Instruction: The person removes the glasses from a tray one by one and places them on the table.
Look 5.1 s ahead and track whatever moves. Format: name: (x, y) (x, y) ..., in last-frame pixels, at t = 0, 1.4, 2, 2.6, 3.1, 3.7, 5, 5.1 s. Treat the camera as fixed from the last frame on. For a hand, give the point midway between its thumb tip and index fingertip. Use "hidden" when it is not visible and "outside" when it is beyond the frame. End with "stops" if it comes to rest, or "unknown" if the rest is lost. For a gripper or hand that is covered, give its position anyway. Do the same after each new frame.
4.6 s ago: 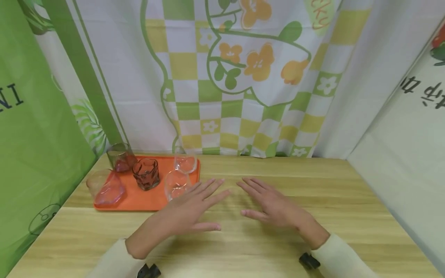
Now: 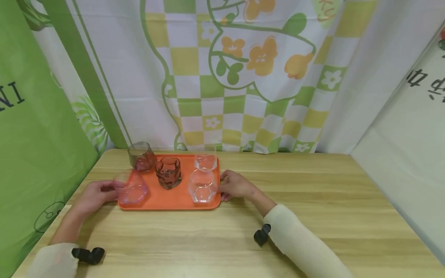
orange plastic tray: (171, 181) (211, 178) stops
clear gold-rimmed glass: (203, 186) (244, 182) (244, 182) (244, 182) (244, 182) (244, 181) (272, 164) (274, 164)
plain clear glass: (205, 157) (242, 155) stops
pink tinted glass: (131, 188) (177, 181) stops
dark faceted tumbler: (168, 172) (208, 168) stops
smoky gray glass: (143, 157) (181, 153) stops
left hand: (127, 188) (170, 179) stops
right hand: (221, 184) (257, 181) (260, 180) (261, 178) (250, 176) (244, 176) (272, 160) (274, 159)

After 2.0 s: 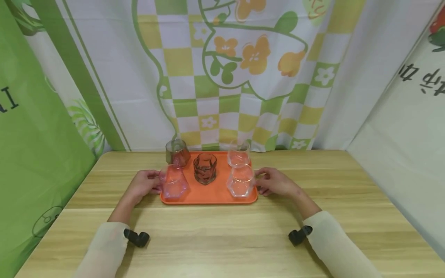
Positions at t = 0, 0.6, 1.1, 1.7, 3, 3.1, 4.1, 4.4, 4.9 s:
clear gold-rimmed glass: (241, 181) (241, 180) (241, 180) (241, 180) (268, 162) (270, 162) (277, 153) stops
right hand: (257, 178) (258, 176) (247, 174) (241, 174) (268, 158) (270, 157) (278, 149) (279, 148) (279, 139)

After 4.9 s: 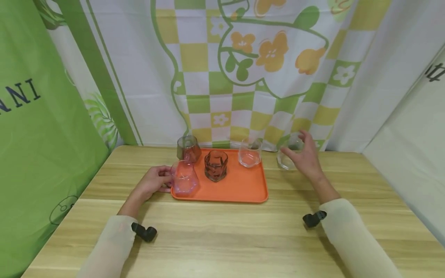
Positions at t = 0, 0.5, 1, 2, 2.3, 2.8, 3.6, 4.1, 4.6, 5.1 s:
plain clear glass: (250, 153) (250, 153) (250, 153) (250, 152) (250, 152) (251, 152) (278, 145) (315, 141) (334, 148) (335, 157)
right hand: (293, 138) (271, 142) (256, 145) (252, 148) (252, 148) (253, 147) (281, 139) (318, 134) (337, 141) (338, 149)

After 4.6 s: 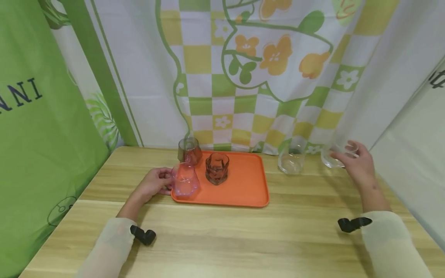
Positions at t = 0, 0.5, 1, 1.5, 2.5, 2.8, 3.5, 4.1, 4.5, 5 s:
right hand: (340, 145) (340, 154) (339, 156) (339, 156) (344, 150) (333, 147) (256, 170) (213, 180) (198, 179) (188, 173)

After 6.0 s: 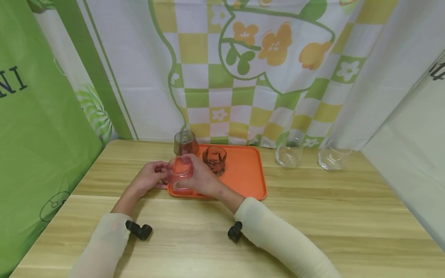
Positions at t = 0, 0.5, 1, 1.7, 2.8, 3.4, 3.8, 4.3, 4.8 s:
pink tinted glass: (181, 173) (186, 175) (215, 176) (277, 172) (316, 158) stops
right hand: (181, 170) (185, 171) (215, 175) (276, 170) (320, 153) stops

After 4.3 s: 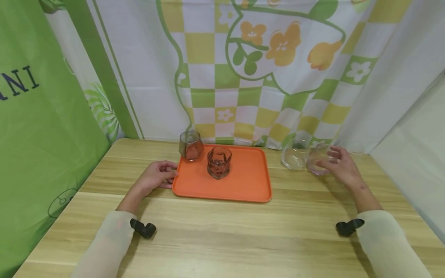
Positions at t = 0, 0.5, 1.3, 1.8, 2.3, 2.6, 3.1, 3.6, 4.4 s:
right hand: (325, 153) (328, 152) (302, 154) (269, 163) (246, 162) (234, 159) (224, 157) stops

